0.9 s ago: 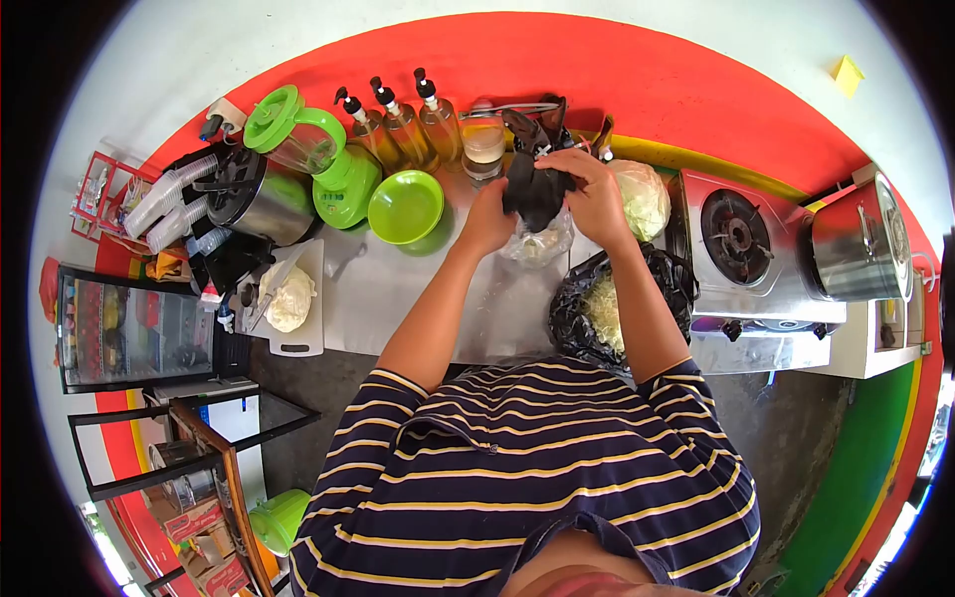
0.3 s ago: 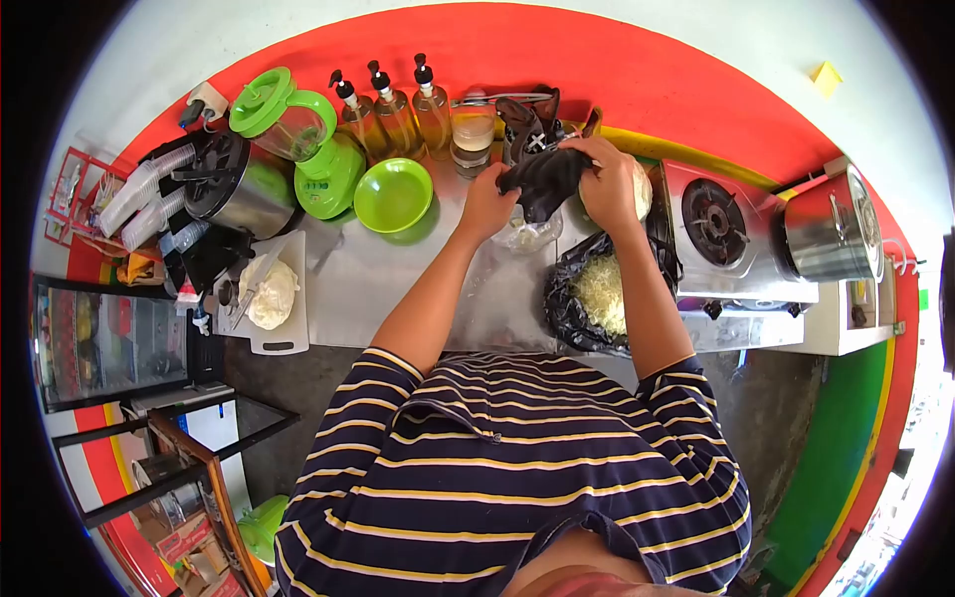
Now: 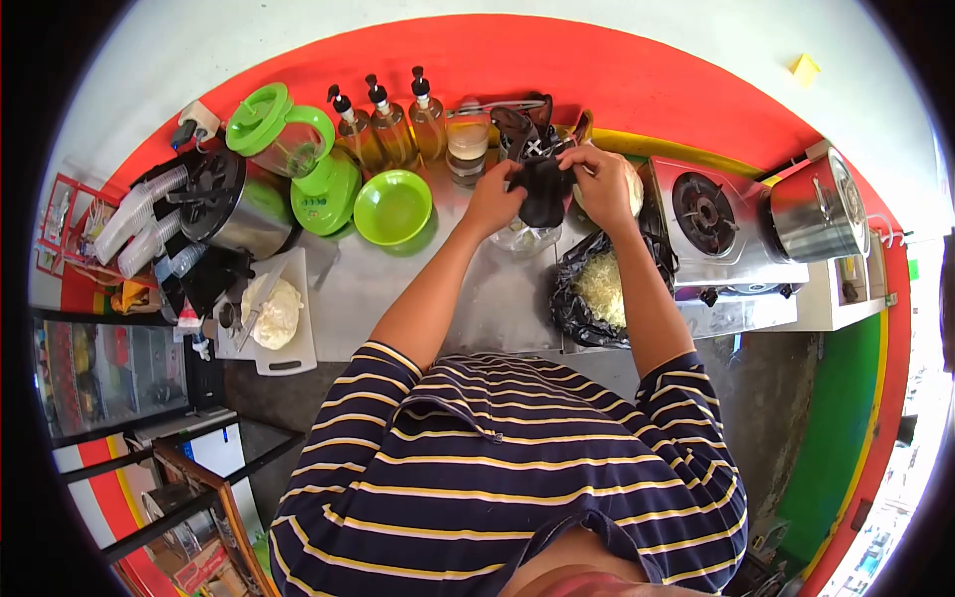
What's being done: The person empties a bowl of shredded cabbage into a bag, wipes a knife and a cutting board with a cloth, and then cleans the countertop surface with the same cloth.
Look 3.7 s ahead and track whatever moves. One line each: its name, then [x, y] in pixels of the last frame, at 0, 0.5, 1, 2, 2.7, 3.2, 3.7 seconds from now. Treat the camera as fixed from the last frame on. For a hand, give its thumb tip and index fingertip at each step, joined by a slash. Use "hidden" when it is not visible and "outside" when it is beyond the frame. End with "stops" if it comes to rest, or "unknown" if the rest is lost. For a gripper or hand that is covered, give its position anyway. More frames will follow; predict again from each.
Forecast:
black glove with pink lining: [542, 191] [539, 178] [543, 168] [540, 183] [550, 178] [557, 240] [530, 293]
left hand: [518, 192]/[521, 169] [553, 164]/[559, 150] [554, 156]/[560, 141] [534, 194]/[537, 164] [525, 182]/[534, 154] [496, 234]/[478, 230] [497, 225]/[500, 225]
right hand: [570, 168]/[564, 167] [548, 183]/[561, 153] [538, 188]/[554, 149] [561, 176]/[553, 152] [571, 161]/[564, 153] [587, 206]/[566, 198] [524, 281]/[537, 265]

